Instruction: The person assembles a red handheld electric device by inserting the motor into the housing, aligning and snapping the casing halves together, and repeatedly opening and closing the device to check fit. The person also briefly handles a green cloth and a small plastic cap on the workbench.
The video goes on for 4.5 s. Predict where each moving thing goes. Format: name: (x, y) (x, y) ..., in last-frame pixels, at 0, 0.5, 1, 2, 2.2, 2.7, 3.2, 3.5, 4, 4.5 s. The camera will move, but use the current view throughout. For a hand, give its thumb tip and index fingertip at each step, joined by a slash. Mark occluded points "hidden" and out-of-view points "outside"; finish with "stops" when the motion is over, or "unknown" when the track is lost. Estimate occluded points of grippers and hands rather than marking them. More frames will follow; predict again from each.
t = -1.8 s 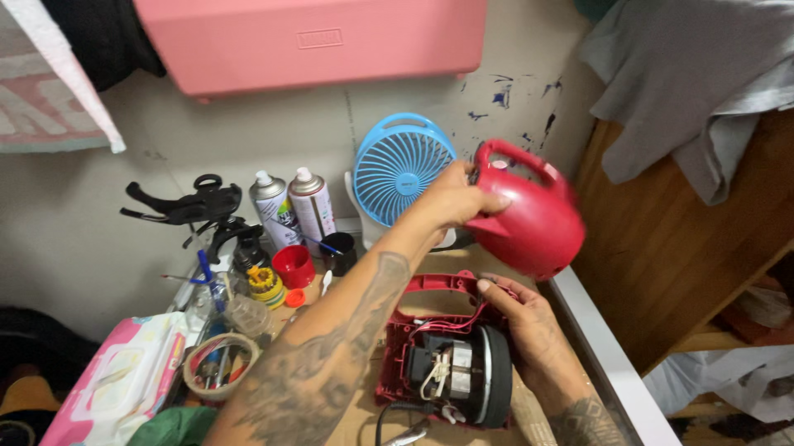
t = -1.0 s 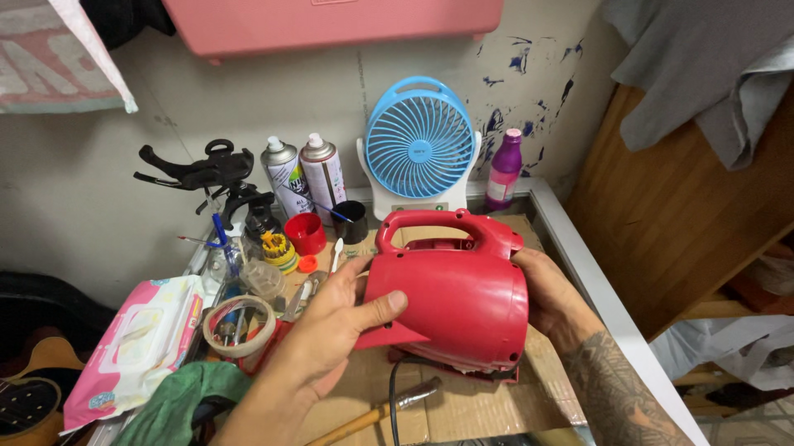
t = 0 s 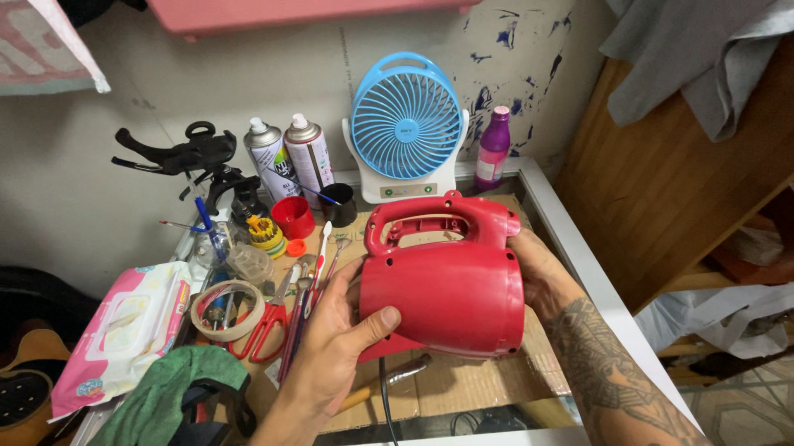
left hand: (396, 312)/(378, 257) (406, 315)/(377, 260) (406, 314)/(384, 264) (402, 302)/(389, 291) (402, 301)/(391, 288) (400, 296)/(388, 284) (400, 291)/(386, 277) (414, 303)/(392, 279) (406, 296)/(379, 276) (418, 299)/(382, 276)
right hand: (486, 216)/(469, 224) (483, 215)/(465, 217) (481, 224)/(466, 228) (482, 225)/(466, 234) (480, 224)/(462, 233) (479, 232)/(457, 227) (474, 228)/(457, 228) (473, 225)/(452, 224) (489, 225)/(459, 226) (476, 299)/(486, 233)

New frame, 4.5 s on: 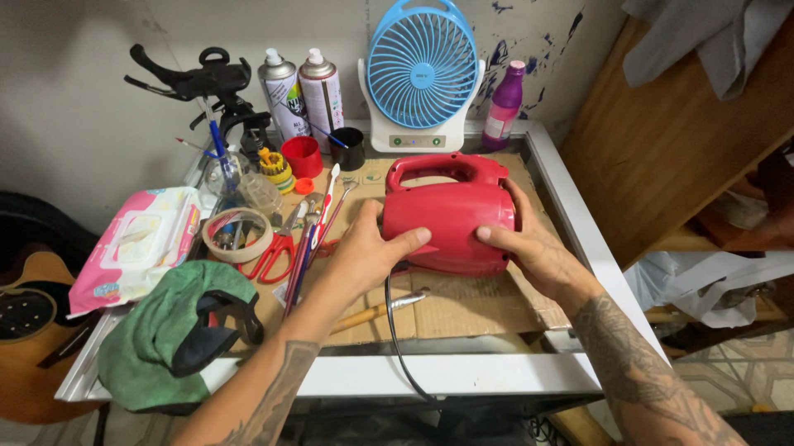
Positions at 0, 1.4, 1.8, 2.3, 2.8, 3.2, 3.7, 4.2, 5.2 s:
red plastic casing half: (449, 219) (446, 221) (459, 224) (460, 237) (467, 247) (465, 250) (471, 268) (478, 267) (486, 218)
red housing with motor and cord: (449, 225) (447, 236) (460, 230) (460, 237) (468, 239) (468, 243) (474, 258) (481, 257) (489, 212)
left hand: (425, 234)/(389, 214) (398, 263)/(381, 235) (384, 219)/(387, 223) (429, 262)/(418, 212) (432, 288)/(415, 205) (423, 290)/(410, 220) (421, 313)/(405, 225) (430, 310)/(415, 225) (457, 261)/(438, 189)
right hand: (483, 232)/(495, 178) (486, 209)/(483, 184) (495, 257)/(511, 184) (490, 282)/(504, 207) (501, 297)/(492, 224) (491, 303)/(495, 212) (484, 304)/(493, 216) (492, 301)/(496, 215) (516, 268)/(505, 188)

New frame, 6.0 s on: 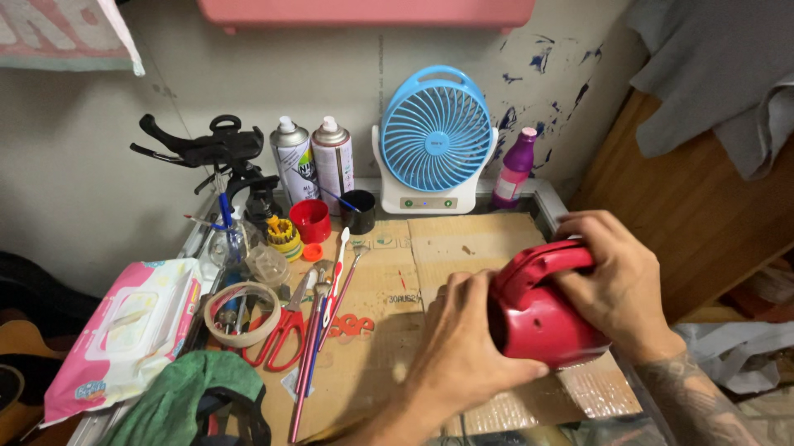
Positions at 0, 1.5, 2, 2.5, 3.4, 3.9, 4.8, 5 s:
red plastic casing half: (552, 316) (562, 303) (557, 309) (559, 306) (563, 291) (550, 309) (568, 277) (558, 271)
red housing with motor and cord: (546, 304) (599, 321) (596, 329) (598, 327) (605, 310) (585, 336) (609, 291) (600, 281)
left hand: (542, 369)/(497, 275) (563, 404)/(523, 289) (553, 411)/(508, 301) (561, 413)/(545, 380) (554, 404)/(555, 378) (516, 422)/(516, 386) (555, 345)/(511, 280) (557, 337)/(528, 284)
right hand: (551, 264)/(559, 236) (578, 229)/(587, 240) (577, 233)/(588, 245) (586, 227)/(594, 237) (584, 219)/(586, 230) (583, 236)/(591, 248) (577, 218)/(580, 229) (579, 220)/(579, 220)

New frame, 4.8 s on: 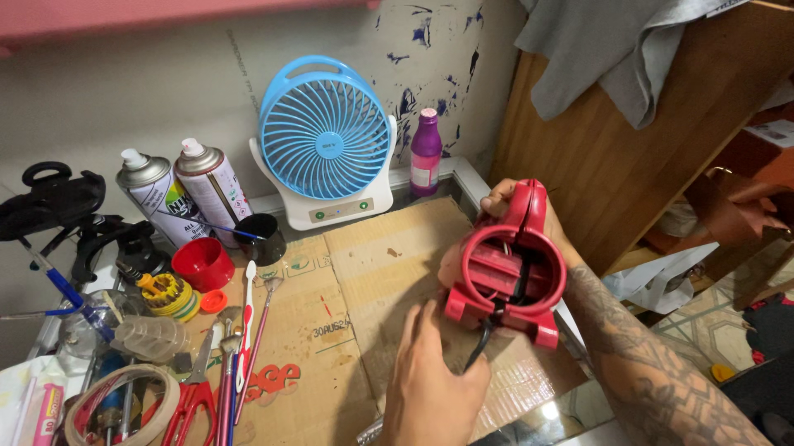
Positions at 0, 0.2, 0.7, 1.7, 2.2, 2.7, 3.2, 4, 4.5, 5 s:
red plastic casing half: (489, 263) (480, 258) (463, 256) (400, 277) (402, 287) (401, 287) (404, 285) (458, 335) (467, 318) (447, 315)
red housing with motor and cord: (526, 273) (517, 264) (438, 266) (394, 300) (398, 302) (398, 302) (405, 299) (453, 321) (463, 305) (447, 302)
left hand: (483, 347)/(426, 286) (480, 341)/(444, 286) (438, 343)/(430, 315) (357, 298)/(355, 302) (377, 293)/(373, 311) (371, 294)/(365, 283) (372, 286)/(383, 286) (442, 418)/(391, 295) (449, 400)/(403, 290) (425, 391)/(383, 282)
right hand: (485, 200)/(490, 210) (487, 200)/(489, 200) (423, 210)/(425, 210) (369, 253)/(377, 240) (368, 254)/(367, 237) (355, 247)/(339, 209) (452, 260)/(422, 259) (516, 390)/(441, 300) (517, 341)/(469, 275) (489, 294)/(468, 249)

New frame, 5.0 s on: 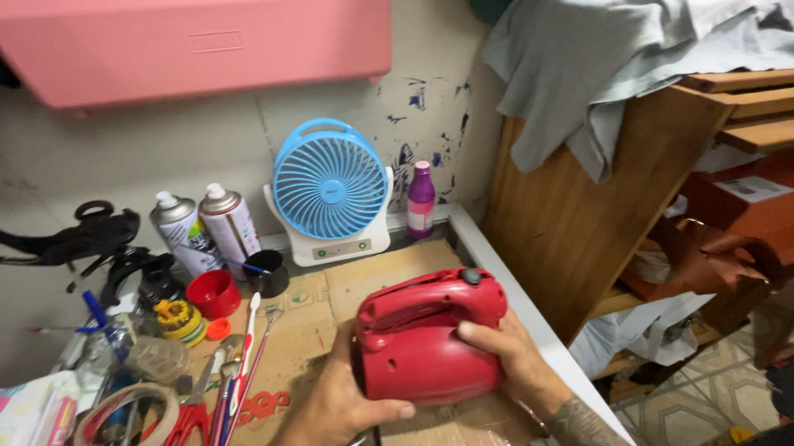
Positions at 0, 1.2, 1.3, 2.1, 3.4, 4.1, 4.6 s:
red plastic casing half: (431, 347) (424, 344) (429, 347) (417, 353) (405, 316) (372, 323) (372, 323)
red housing with motor and cord: (431, 334) (426, 332) (431, 335) (420, 338) (420, 302) (409, 313) (411, 312)
left hand: (407, 414)/(376, 315) (398, 410)/(371, 316) (402, 412)/(375, 317) (385, 413)/(370, 311) (382, 323)/(340, 250) (389, 385)/(355, 288) (382, 387)/(345, 294)
right hand: (465, 328)/(452, 288) (457, 339)/(444, 296) (463, 334)/(452, 295) (448, 412)/(436, 302) (398, 380)/(449, 289) (399, 375)/(425, 291) (412, 369)/(423, 296)

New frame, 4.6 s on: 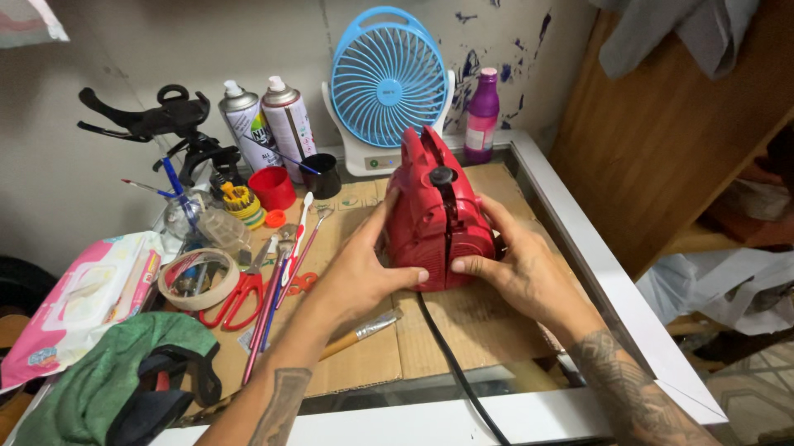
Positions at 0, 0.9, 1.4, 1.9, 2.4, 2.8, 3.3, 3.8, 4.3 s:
red plastic casing half: (419, 217) (414, 218) (421, 214) (412, 204) (415, 204) (416, 199) (418, 200) stops
red housing with motor and cord: (462, 211) (457, 211) (459, 205) (450, 202) (459, 200) (461, 199) (463, 200) (460, 194) (456, 192)
left hand: (423, 278)/(394, 187) (420, 279)/(392, 187) (429, 277)/(391, 186) (450, 222)/(425, 211) (441, 221)/(417, 206) (444, 221)/(421, 206) (445, 220)/(425, 199) (439, 234)/(434, 184) (390, 242)/(422, 200)
right hand: (455, 266)/(476, 197) (458, 261)/(469, 202) (450, 242)/(470, 178) (455, 228)/(461, 196) (460, 228)/(464, 191) (456, 227)/(465, 189) (463, 232)/(467, 193) (440, 252)/(465, 174) (403, 247)/(472, 183)

